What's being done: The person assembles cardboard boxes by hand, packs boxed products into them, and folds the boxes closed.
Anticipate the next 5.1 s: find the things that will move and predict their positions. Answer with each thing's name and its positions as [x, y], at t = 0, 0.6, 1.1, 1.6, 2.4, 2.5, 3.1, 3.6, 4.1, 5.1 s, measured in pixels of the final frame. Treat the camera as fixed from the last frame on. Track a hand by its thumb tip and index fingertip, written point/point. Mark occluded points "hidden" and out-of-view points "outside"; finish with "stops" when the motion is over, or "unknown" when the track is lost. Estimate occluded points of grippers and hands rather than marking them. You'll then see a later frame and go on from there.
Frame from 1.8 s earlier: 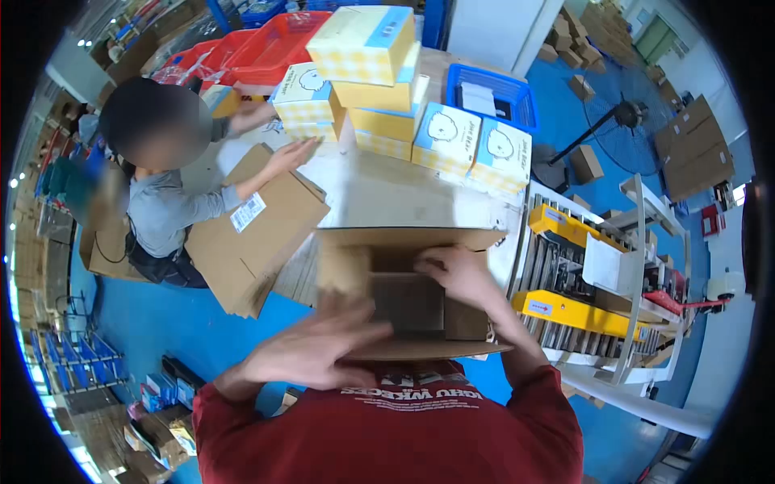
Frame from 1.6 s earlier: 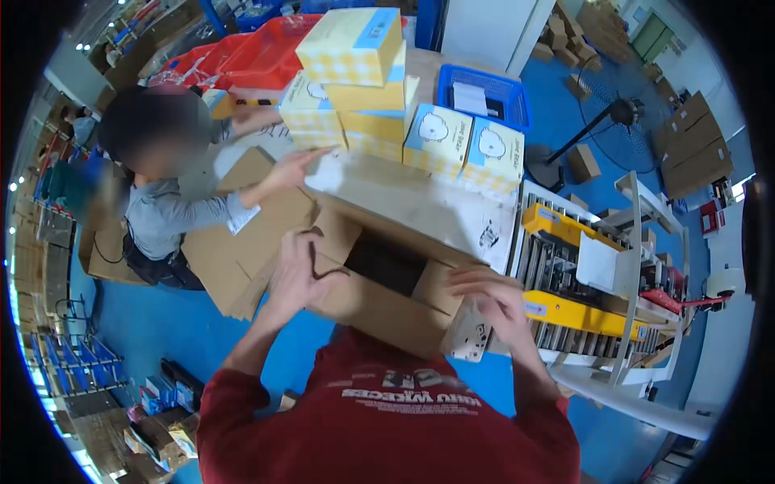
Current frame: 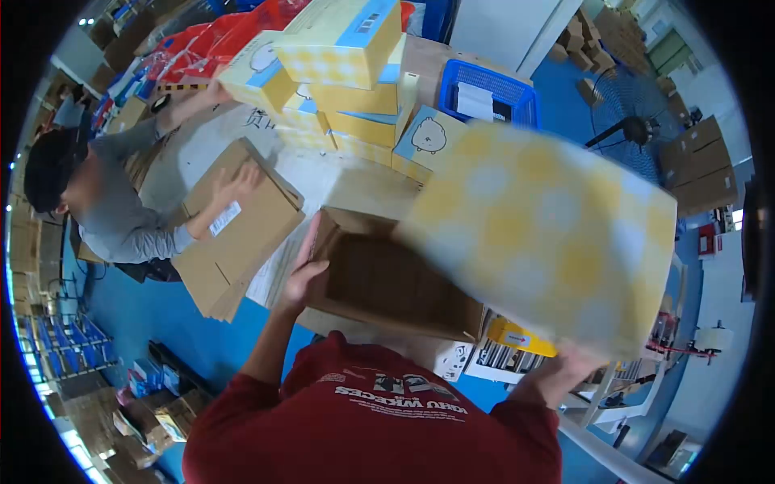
brown cardboard box: [390, 278] [377, 262] [370, 271] [413, 276] [453, 280] [442, 272] [468, 313] [468, 313] hidden hidden
brown cardboard box: [236, 230] [236, 230] [236, 230] [236, 230] [236, 230] [236, 230] [225, 229] [231, 251] [359, 312] [404, 275]
yellow and blue bear product box: [545, 236] [359, 269] [359, 269] hidden hidden hidden hidden hidden hidden hidden
left hand: [323, 264]/[318, 217] [358, 296]/[353, 265] [340, 300]/[339, 269] [387, 261]/[395, 235] [461, 256]/[465, 247] [448, 253]/[451, 246] [224, 261]/[219, 254] [177, 332]/[158, 310] [249, 293]/[248, 285] [298, 288]/[302, 247]
right hand: [561, 311]/[608, 260] [419, 273]/[417, 276] [405, 269]/[403, 269] [418, 299]/[438, 259] [469, 315]/[502, 284] [474, 304]/[500, 268] [304, 231]/[314, 207] [269, 242]/[283, 222] [432, 336]/[467, 293] [432, 274]/[438, 266]

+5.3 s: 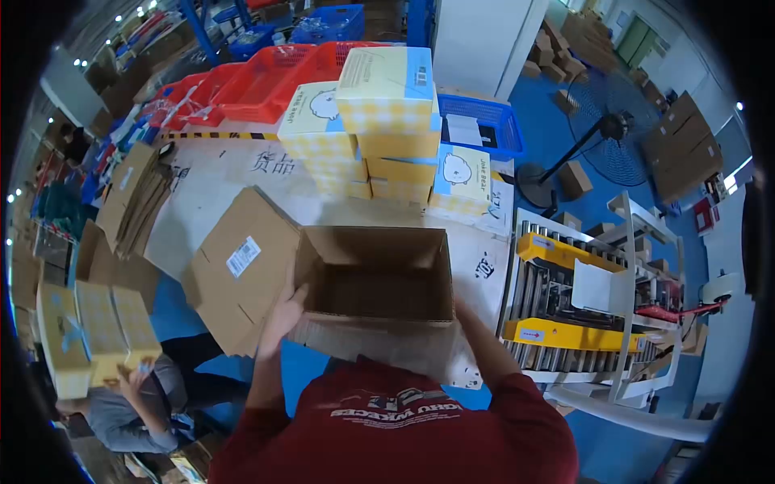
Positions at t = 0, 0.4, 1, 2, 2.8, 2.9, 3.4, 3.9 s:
brown cardboard box: [375, 284] [378, 302] [395, 301] [403, 263] [530, 293] [530, 293] [530, 293] hidden
brown cardboard box: [245, 269] [245, 269] [245, 269] [245, 269] [245, 269] [245, 269] [227, 272] [246, 280]
yellow and blue bear product box: [461, 179] [460, 176] [506, 204] [403, 251] hidden hidden hidden hidden
left hand: [312, 292]/[298, 251] [308, 313]/[295, 276] [324, 308]/[323, 262] [359, 269]/[338, 228] [438, 286]/[446, 265] [349, 300]/[351, 283] [210, 341]/[214, 346] [229, 330]/[229, 330]
right hand: [431, 289]/[438, 290] [494, 175]/[481, 175] [552, 246]/[563, 220] [447, 229]/[458, 198] [447, 301]/[463, 279] [376, 305]/[382, 283] [299, 246]/[315, 231] [327, 253]/[341, 242]

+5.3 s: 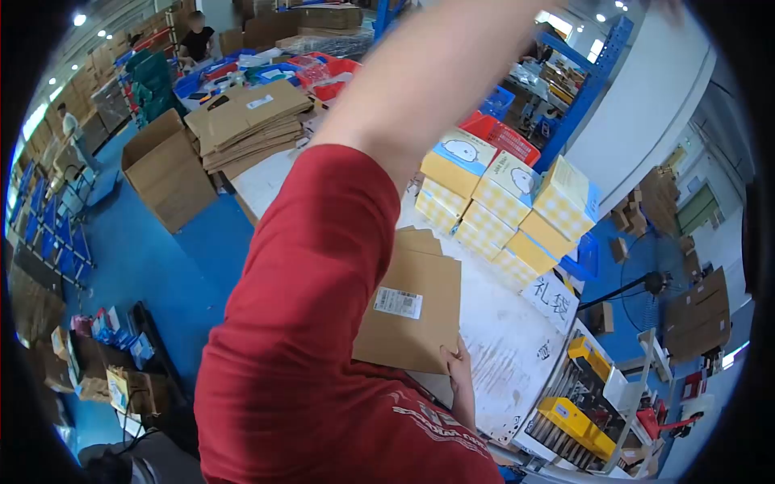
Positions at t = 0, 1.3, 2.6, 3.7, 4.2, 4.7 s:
brown cardboard box: hidden [496, 335] [546, 381] [540, 333] [544, 337] [559, 334]
yellow and blue bear product box: [566, 197] [566, 197] [566, 197] [566, 198] [641, 285] [555, 342]

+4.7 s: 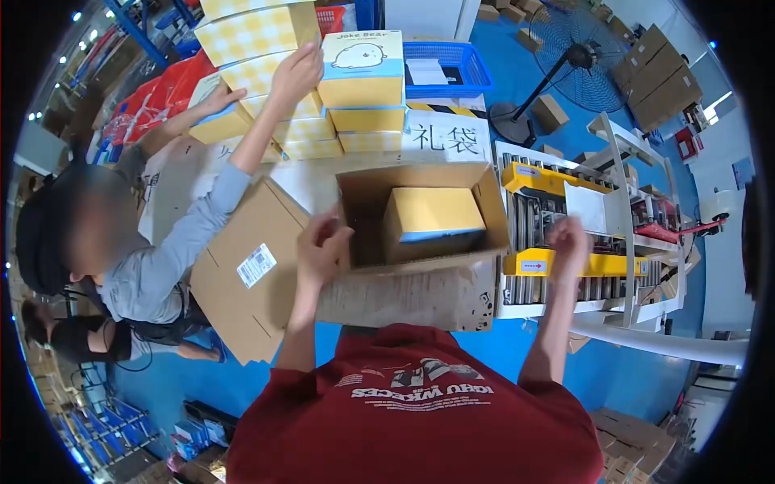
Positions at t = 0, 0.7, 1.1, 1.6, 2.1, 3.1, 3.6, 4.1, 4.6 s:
brown cardboard box: [419, 218] [457, 214] [519, 212] hidden hidden hidden hidden hidden hidden
brown cardboard box: [252, 272] [252, 272] [252, 272] [242, 286] [247, 302] [390, 280] [415, 240] [389, 198] [350, 213]
yellow and blue bear product box: [362, 70] [362, 70] [362, 70] [362, 70] [362, 70] [362, 70] [362, 70] [359, 63] [388, 118]
left hand: [349, 237]/[342, 212] [427, 216]/[429, 195] [395, 243]/[390, 222] [223, 344]/[214, 349] [221, 353]/[218, 327] [331, 236]/[309, 222] [334, 247]/[323, 208] [327, 236]/[318, 201] [329, 229]/[321, 184]
right hand: [535, 210]/[526, 205] [468, 239]/[474, 205] [455, 211]/[459, 192] [313, 255]/[312, 239] [301, 245]/[318, 154] [467, 288]/[463, 245] [459, 224]/[452, 231] [402, 37]/[404, 45] [499, 164]/[503, 100]

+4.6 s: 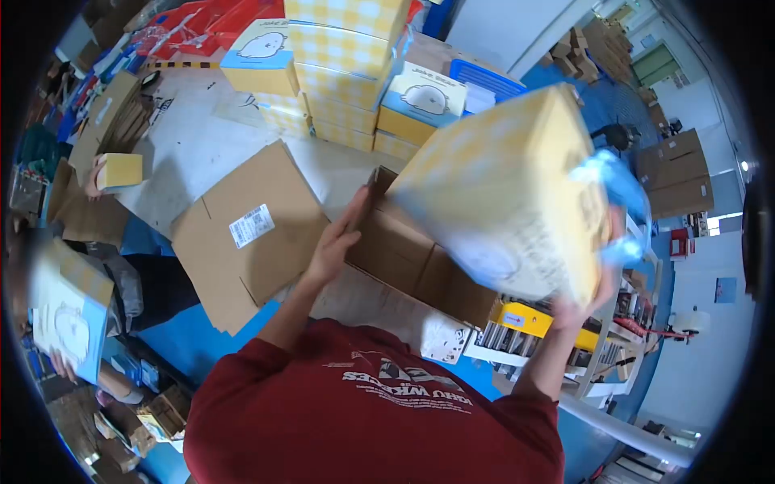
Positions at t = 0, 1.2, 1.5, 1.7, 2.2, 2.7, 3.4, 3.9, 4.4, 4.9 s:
brown cardboard box: [418, 260] [466, 319] [544, 294] [527, 339] [527, 339] hidden hidden hidden hidden hidden
brown cardboard box: [251, 236] [251, 236] [251, 236] [251, 236] [245, 238] [347, 298] [396, 304] [416, 274] [427, 279] [426, 267]
left hand: [356, 240]/[362, 190] [375, 265]/[384, 230] [496, 263]/[507, 250] [384, 268]/[388, 246] [208, 313]/[184, 302] [218, 327]/[211, 295] [365, 294]/[340, 242] [339, 283]/[336, 248] [352, 281]/[354, 238] [349, 260]/[348, 224]
right hand: [561, 265]/[583, 206] [415, 304]/[438, 260] [517, 287]/[538, 264] [427, 275]/[435, 253] [322, 248]/[330, 225] [475, 347]/[517, 257] [482, 311]/[479, 300] [514, 250]/[494, 241] [480, 230]/[458, 229] [467, 95]/[465, 98]

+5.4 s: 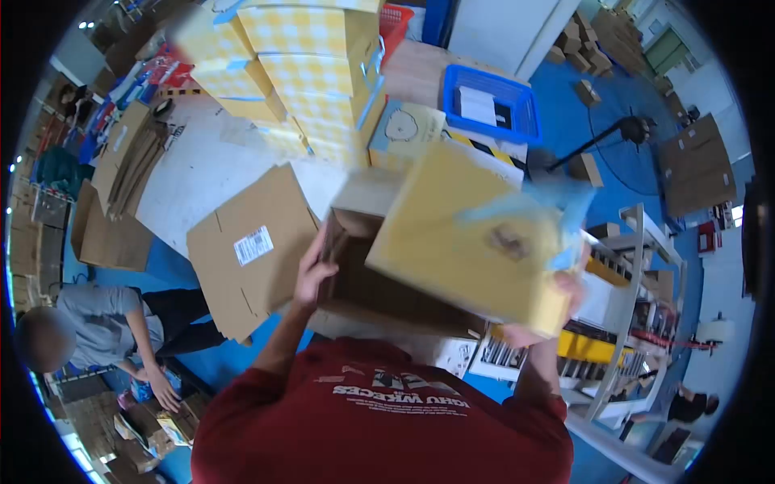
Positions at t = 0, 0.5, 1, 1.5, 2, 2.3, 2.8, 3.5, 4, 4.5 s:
brown cardboard box: [387, 278] [408, 323] [495, 310] [505, 365] [505, 365] hidden hidden hidden hidden hidden
brown cardboard box: [252, 252] [252, 252] [252, 252] [258, 250] [257, 282] [343, 344] [400, 346] [389, 307] [382, 295] [395, 292]
yellow and blue bear product box: [478, 240] [414, 295] hidden hidden hidden hidden hidden hidden hidden hidden
yellow and blue bear product box: [406, 133] [406, 133] [406, 133] [406, 133] [406, 133] [406, 133] [406, 133] [406, 133] [408, 138] [458, 168]
left hand: [332, 269]/[329, 222] [376, 317]/[377, 281] [465, 257]/[472, 245] [237, 303]/[216, 303] [197, 356]/[184, 334] [219, 356]/[222, 328] [354, 394]/[358, 352] [310, 292]/[308, 263] [314, 280]/[310, 250] [324, 270]/[320, 233]
right hand: [533, 288]/[556, 237] [439, 295]/[427, 279] [502, 288]/[512, 260] [319, 281]/[334, 259] [307, 297]/[331, 277] [477, 395]/[511, 363] [450, 347]/[430, 344] [446, 278]/[452, 279] [435, 126]/[425, 132] [491, 199]/[500, 156]

